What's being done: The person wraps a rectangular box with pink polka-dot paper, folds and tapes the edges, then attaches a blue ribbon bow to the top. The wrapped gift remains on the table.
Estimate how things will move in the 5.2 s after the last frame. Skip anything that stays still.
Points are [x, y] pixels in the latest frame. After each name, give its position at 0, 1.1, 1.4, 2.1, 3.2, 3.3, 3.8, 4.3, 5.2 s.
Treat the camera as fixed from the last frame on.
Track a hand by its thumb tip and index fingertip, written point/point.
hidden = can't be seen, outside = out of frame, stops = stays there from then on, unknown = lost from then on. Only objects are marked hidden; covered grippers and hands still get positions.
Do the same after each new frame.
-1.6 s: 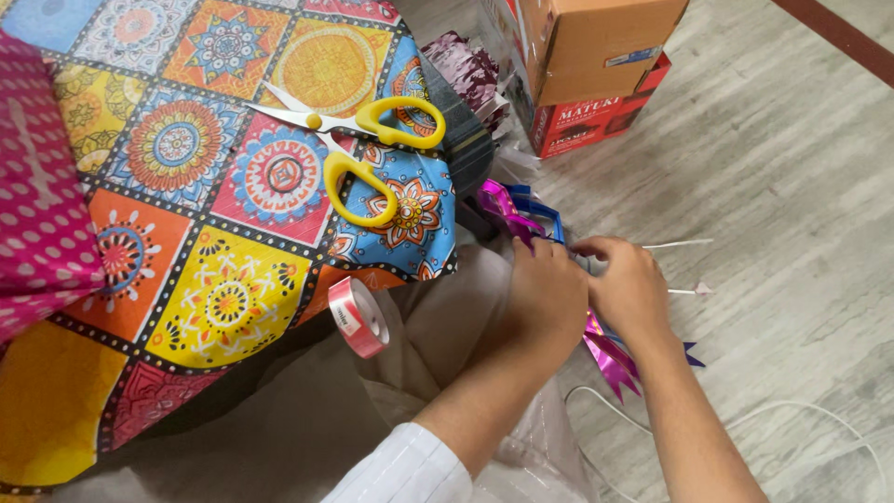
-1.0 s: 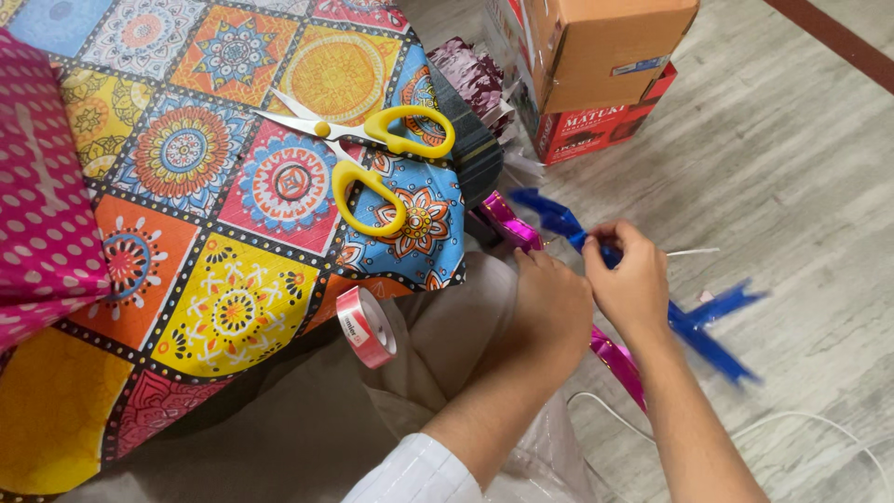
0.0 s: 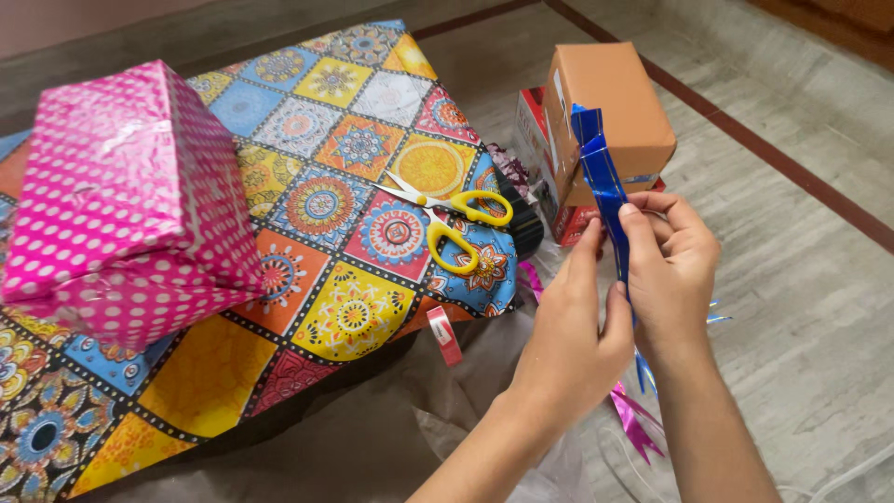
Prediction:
blue ribbon pull bow: [617, 238] [304, 201] [239, 188] [220, 224] [209, 220] [210, 215] [243, 186] [245, 180] [190, 189]
pink polka-dot wrapped box: [128, 203] [246, 182] [213, 184] [23, 247] stops
left hand: [618, 290]/[595, 222] [219, 266]/[85, 231] [176, 278]/[67, 245] [192, 254]/[166, 225] [197, 214]/[213, 166] [206, 224]/[213, 168] [217, 231]/[232, 207] [240, 243]/[242, 228] [231, 229]/[252, 228]
right hand: [630, 208]/[625, 202] [299, 174]/[305, 166] [230, 157]/[243, 156] [193, 163]/[203, 157] [223, 259]/[232, 230] [222, 257]/[228, 228] [263, 217]/[252, 210] [263, 219]/[243, 203] [216, 235]/[195, 211]

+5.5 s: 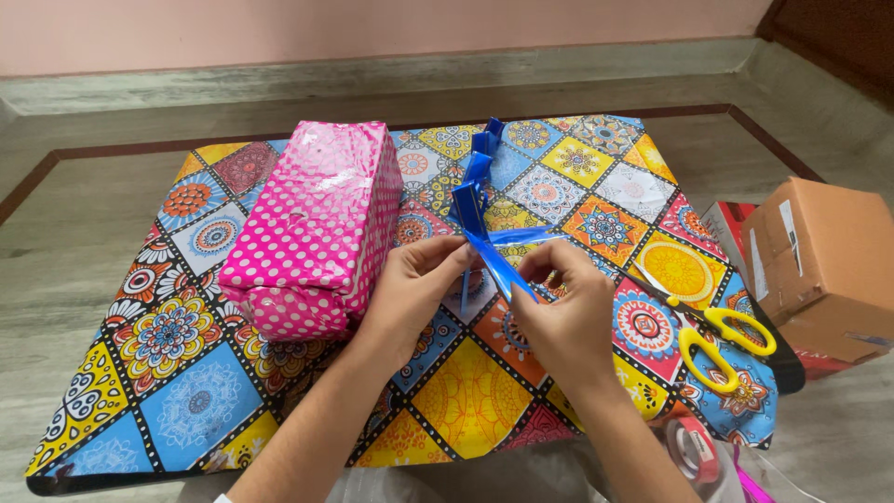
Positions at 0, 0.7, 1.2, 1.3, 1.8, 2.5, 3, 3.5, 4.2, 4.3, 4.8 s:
blue ribbon pull bow: [476, 224] [472, 217] [480, 223] [483, 223] [493, 214] [489, 224] [469, 221] [479, 234] [472, 229] [479, 231] [487, 230]
right hand: [499, 273]/[518, 267] [483, 280]/[488, 267] [484, 277]/[491, 256] [489, 276]/[494, 260] [485, 278]/[489, 264] [484, 275]/[488, 252] [489, 285]/[488, 274] [483, 277]/[486, 256] [500, 285]/[504, 244] [499, 276]/[519, 230] [489, 275]/[495, 261]

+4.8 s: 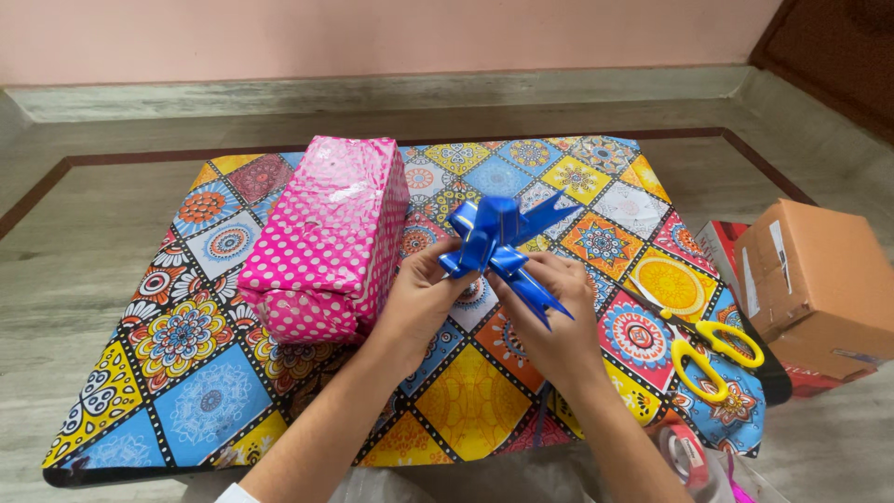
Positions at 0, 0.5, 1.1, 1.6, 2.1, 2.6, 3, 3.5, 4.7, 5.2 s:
blue ribbon pull bow: [492, 240] [480, 237] [488, 240] [474, 234] [492, 249] [492, 247] [477, 252] [480, 255] [496, 282] [500, 292]
left hand: [481, 267]/[485, 245] [471, 262]/[473, 238] [476, 264]/[482, 246] [467, 258]/[469, 240] [478, 272]/[485, 249] [481, 269]/[487, 251] [479, 257]/[457, 205] [476, 260]/[457, 239] [499, 292]/[492, 253] [519, 299]/[517, 287]
right hand: [493, 282]/[499, 269] [493, 293]/[506, 247] [485, 285]/[493, 272] [480, 303]/[493, 257] [484, 285]/[490, 265] [487, 283]/[494, 265] [500, 281]/[498, 272] [506, 271]/[500, 265] [523, 313]/[513, 281] [574, 335]/[573, 296]

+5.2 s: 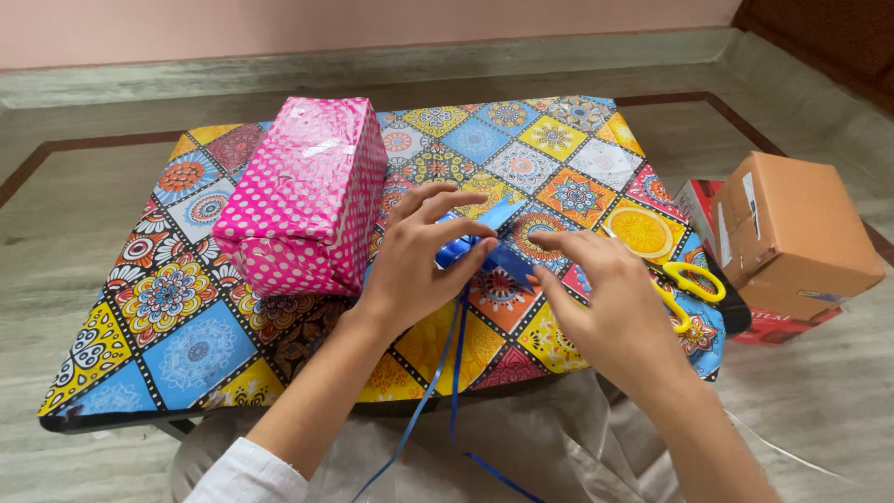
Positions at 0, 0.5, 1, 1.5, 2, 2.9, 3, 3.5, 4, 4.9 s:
small red-cored tape roll: hidden hidden [661, 360] [653, 375] [667, 369] [597, 308] [578, 293] [528, 250] [543, 236] [546, 241]
left hand: [490, 248]/[488, 237] [584, 346]/[589, 330] [621, 351]/[621, 326] [615, 349]/[622, 313] [613, 350]/[628, 321] [579, 269]/[579, 249] [564, 253]/[563, 227] [538, 209]/[547, 170] [549, 241]/[549, 203] [552, 253]/[546, 204]
right hand: [540, 278]/[540, 243] [623, 349]/[642, 310] [634, 355]/[638, 328] [638, 349]/[648, 331] [655, 344]/[654, 332] [603, 278]/[584, 269] [587, 264]/[569, 253] [545, 234]/[537, 225] [558, 224]/[549, 213] [562, 234]/[559, 212]

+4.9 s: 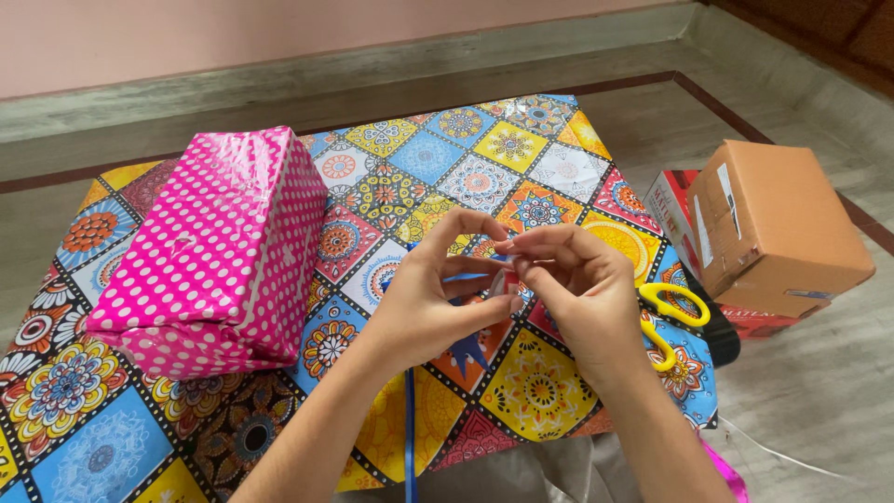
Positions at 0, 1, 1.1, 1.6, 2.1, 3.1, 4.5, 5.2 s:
small red-cored tape roll: [503, 288] [505, 293] [505, 294] [507, 305] [506, 290] [520, 296] [530, 312] [527, 307]
yellow-handled scissors: [644, 303] [644, 303] [644, 303] [644, 303] [644, 303] [642, 295] [614, 303] [627, 306]
left hand: [512, 300]/[500, 239] [520, 310]/[522, 273] [524, 313]/[527, 274] [526, 321]/[533, 281] [525, 308]/[522, 256] [529, 326]/[531, 241] [532, 343]/[547, 255] [532, 333]/[534, 218]
right hand: [524, 268]/[519, 243] [534, 258]/[548, 224] [537, 259]/[550, 222] [571, 242]/[547, 226] [607, 228]/[595, 209] [661, 320]/[648, 286] [649, 315]/[617, 291] [605, 315]/[613, 298]

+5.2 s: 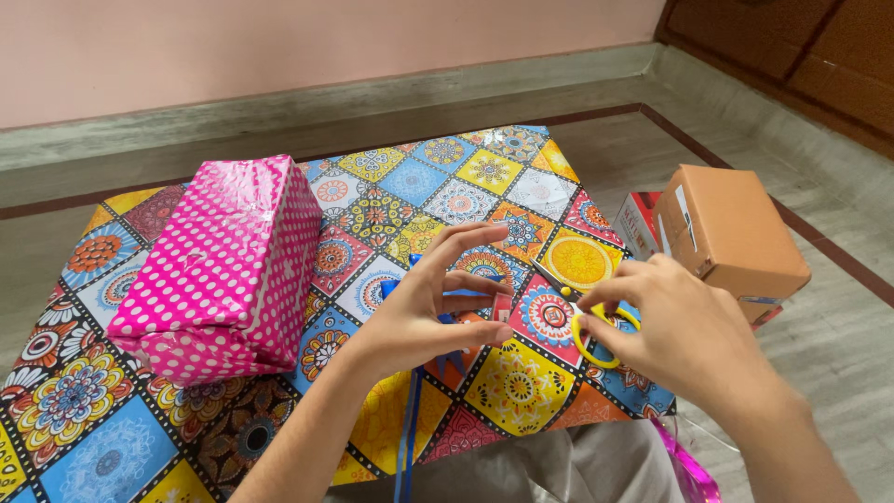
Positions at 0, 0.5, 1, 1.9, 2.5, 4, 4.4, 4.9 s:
small red-cored tape roll: [501, 310] [509, 309] [533, 330] [550, 369] [622, 433] [604, 435] stops
yellow-handled scissors: [590, 310] [602, 346] [602, 346] [602, 346] [602, 346] [602, 346] [602, 346] hidden
left hand: [507, 334]/[508, 236] [508, 337]/[519, 244] [514, 330]/[523, 257] [533, 360]/[523, 303] [609, 430]/[602, 415] [508, 414]/[552, 462] [458, 378]/[513, 418] [412, 336]/[456, 397]
right hand: [573, 320]/[580, 305] [523, 287]/[518, 288] [553, 297]/[540, 295] [574, 338]/[554, 332] [605, 393]/[595, 372] [559, 373]/[560, 372] [540, 410]/[524, 419] [508, 351]/[508, 356]

